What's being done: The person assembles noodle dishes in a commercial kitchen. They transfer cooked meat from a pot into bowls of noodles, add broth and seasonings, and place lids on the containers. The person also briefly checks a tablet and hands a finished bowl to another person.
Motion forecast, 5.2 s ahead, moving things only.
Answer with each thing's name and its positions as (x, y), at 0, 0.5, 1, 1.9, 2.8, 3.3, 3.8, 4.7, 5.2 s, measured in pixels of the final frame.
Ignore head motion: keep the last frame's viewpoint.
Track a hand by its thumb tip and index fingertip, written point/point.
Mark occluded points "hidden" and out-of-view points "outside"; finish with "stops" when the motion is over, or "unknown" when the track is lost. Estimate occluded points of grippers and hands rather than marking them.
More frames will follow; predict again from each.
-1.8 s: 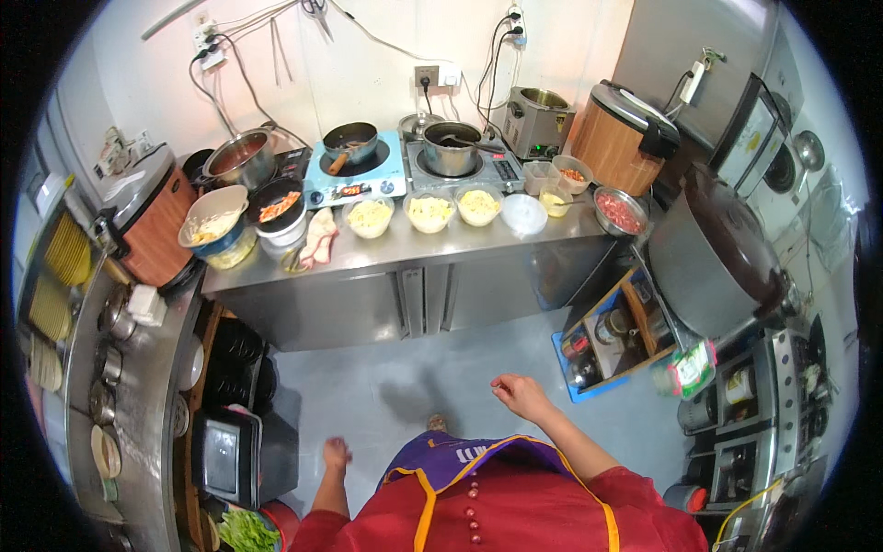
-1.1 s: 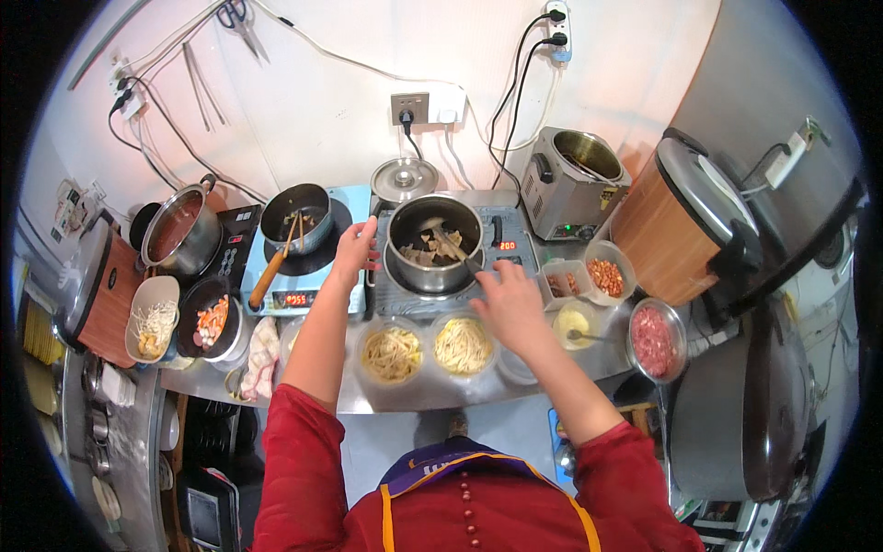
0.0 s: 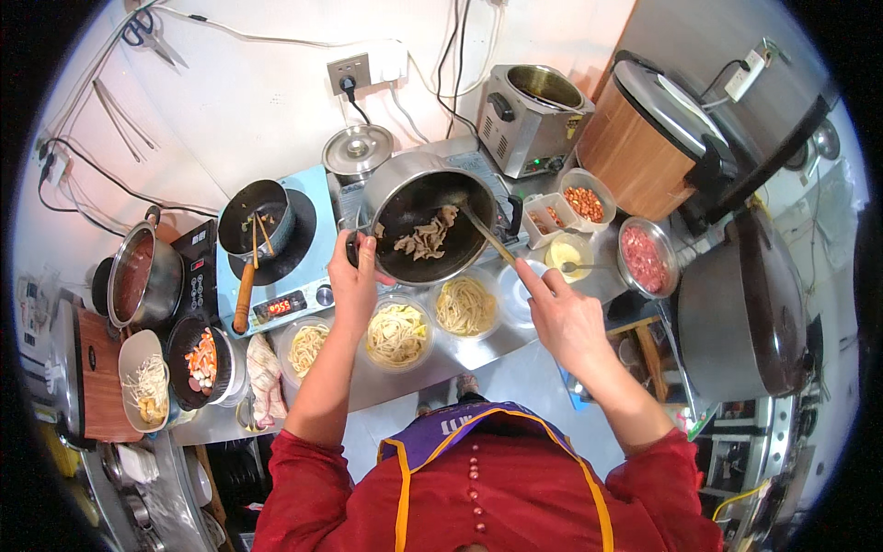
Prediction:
steel pot with dark interior and black handles: (428, 218) (456, 225) (459, 240) (461, 238) (421, 200) (424, 195) (458, 224) (398, 200) (397, 200)
black-handled ladle: (494, 240) (471, 258) (495, 289) (503, 328) (518, 340) (527, 273) (489, 276) (520, 295) (438, 201)
left hand: (371, 236)/(368, 243) (393, 246)/(397, 246) (395, 245)/(394, 256) (422, 285)/(412, 289) (370, 216)/(372, 222) (377, 210)/(376, 216) (410, 260)/(406, 260) (349, 207)/(356, 216) (329, 353)/(333, 356)
right hand: (540, 308)/(523, 266) (508, 334)/(500, 287) (539, 346)/(528, 307) (537, 391)/(533, 352) (561, 399)/(551, 363) (570, 346)/(567, 304) (530, 329)/(520, 291) (556, 358)/(554, 315) (474, 249)/(463, 215)

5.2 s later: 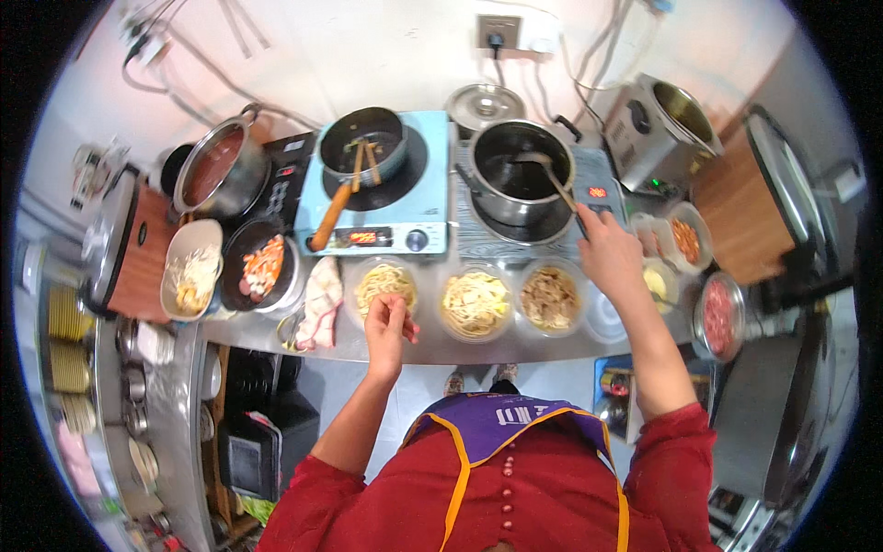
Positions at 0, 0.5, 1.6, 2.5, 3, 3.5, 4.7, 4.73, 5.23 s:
black-handled ladle: (559, 186) (543, 194) stops
pair of long wooden chopsticks: (366, 164) (366, 164) (633, 339) (604, 326) (631, 349) (626, 343) (624, 306) (620, 305) (634, 308)
left hand: (400, 300)/(403, 304) (341, 393)/(344, 393) (429, 354)/(430, 352) (429, 349)/(431, 347) stops
right hand: (584, 248)/(584, 210) (384, 190)/(354, 164) (663, 331)/(645, 336) (623, 322)/(612, 326) (656, 348)/(641, 356) (644, 342)/(633, 349) (663, 305)/(649, 313) (660, 305)/(646, 313) (656, 308)/(645, 316)

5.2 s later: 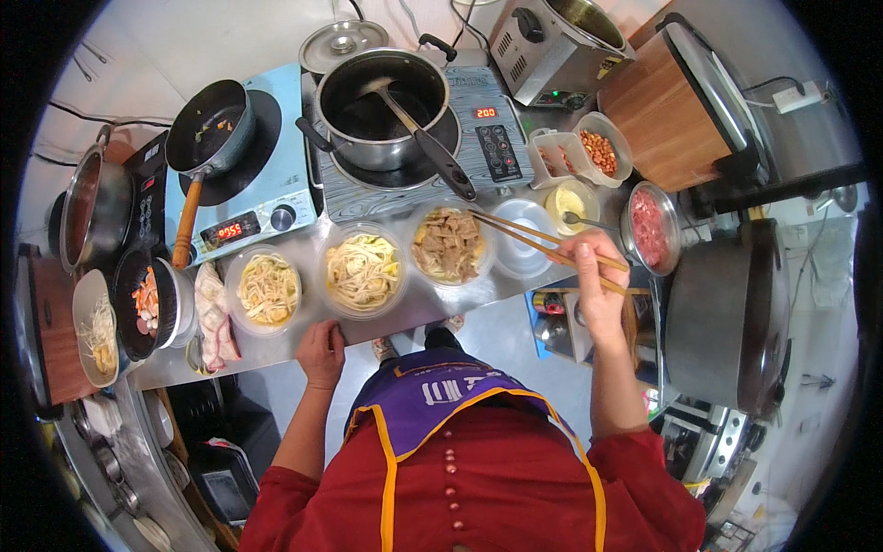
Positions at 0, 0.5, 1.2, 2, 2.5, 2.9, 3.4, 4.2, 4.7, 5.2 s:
pair of long wooden chopsticks: (549, 246) (518, 278) (517, 277) (507, 259) (544, 252) (550, 257) (541, 269) (544, 255) (520, 265) (566, 198)
right hand: (578, 242)/(566, 251) (540, 271)/(534, 283) (535, 281)/(533, 284) (534, 253)/(530, 261) (564, 248)/(555, 257) (573, 247)/(562, 257) (560, 258)/(552, 267) (569, 246)/(557, 258) (533, 266)/(530, 271) (630, 226)/(599, 224)

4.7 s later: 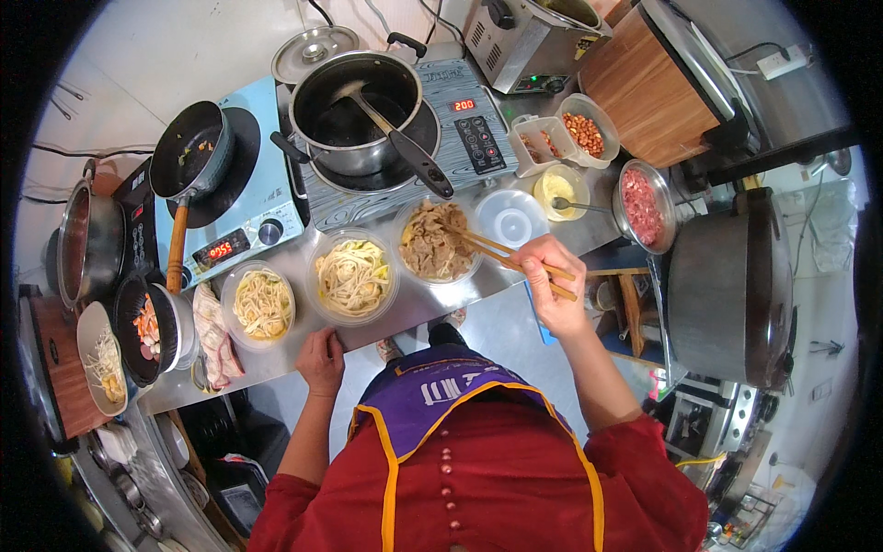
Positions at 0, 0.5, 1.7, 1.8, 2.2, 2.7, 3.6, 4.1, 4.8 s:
black-handled ladle: (390, 131) (390, 131) (372, 109) (387, 109) (413, 84) (84, 231) (74, 241) stops
pair of long wooden chopsticks: (509, 257) (546, 186) (182, 172) stops
clear plastic bowl of noodles: (437, 240) (437, 240) (436, 242) (436, 240) (440, 276) (117, 398) (62, 384) (59, 369) (57, 347)
left hand: (331, 337)/(331, 332) (335, 336)/(333, 334) (441, 277)/(423, 255) (445, 280)/(424, 249) (442, 314)/(429, 265) (156, 422)/(155, 376) (87, 407)/(90, 382) unknown
right hand: (521, 257)/(519, 263) (613, 210)/(581, 211) (409, 151)/(391, 114) (418, 138)/(401, 103) (471, 113)/(442, 95) (103, 243)/(104, 219) (85, 261)/(87, 239) (87, 261)/(88, 242) (75, 236)/(79, 241)

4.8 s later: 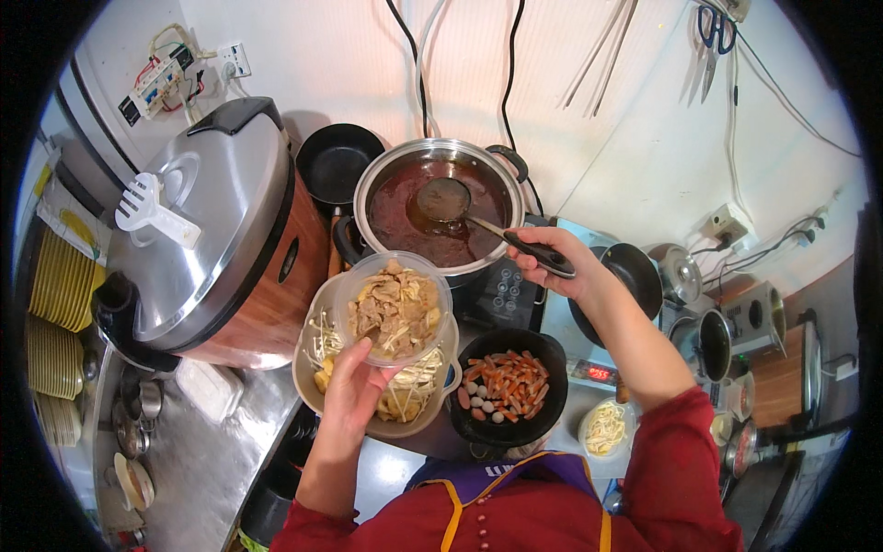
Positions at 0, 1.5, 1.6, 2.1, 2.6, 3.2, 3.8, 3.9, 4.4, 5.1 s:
black-handled ladle: (494, 229) (486, 271) (501, 233) (490, 229) (488, 234) (498, 268) (482, 297) (485, 291) (499, 256) (493, 234)
left hand: (367, 339)/(376, 313) (362, 327)/(371, 306) (359, 330)/(370, 308) (349, 337)/(364, 317) (352, 335)/(366, 312) (362, 329)/(374, 309) (362, 327)/(371, 305) (363, 325)/(372, 304) (356, 325)/(369, 302) (351, 334)/(362, 316)
right hand: (522, 232)/(514, 239) (548, 358)/(533, 303) (542, 302)/(532, 255) (516, 273)/(511, 243) (513, 244)/(502, 241) (562, 282)/(525, 273) (548, 354)/(518, 316) (556, 346)/(525, 309) (552, 333)/(532, 289) (528, 239)/(514, 244)

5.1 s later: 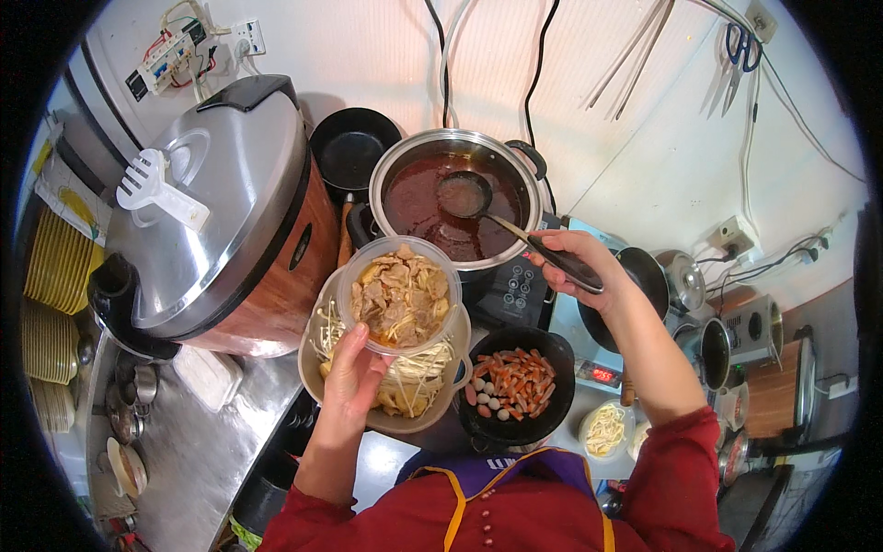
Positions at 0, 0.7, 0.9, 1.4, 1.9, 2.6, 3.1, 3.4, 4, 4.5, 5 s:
black-handled ladle: (513, 230) (499, 296) (496, 287) (491, 301) (522, 231) (507, 224) (509, 256) (495, 318) (519, 278) (511, 248) (584, 426)
clear plastic bowl of noodles: (399, 295) (404, 293) (403, 292) (396, 287) (393, 285) (390, 289) (399, 291) (404, 299) (398, 292) (388, 302) (456, 335)
left hand: (363, 326)/(373, 307) (368, 321)/(376, 300) (368, 323)/(374, 301) (362, 319)/(372, 297) (359, 321)/(370, 296) (355, 323)/(364, 297) (367, 323)/(376, 301) (371, 322)/(379, 301) (366, 323)/(374, 299) (354, 340)/(362, 316) (424, 386)/(425, 336)
right hand: (549, 238)/(533, 242) (568, 365)/(538, 322) (561, 367)/(539, 312) (558, 389)/(544, 335) (562, 303)/(553, 258) (525, 258)/(519, 237) (582, 287)/(548, 271) (576, 365)/(535, 336) (592, 320)/(555, 297) (529, 303)/(524, 266) (611, 478)/(617, 440)

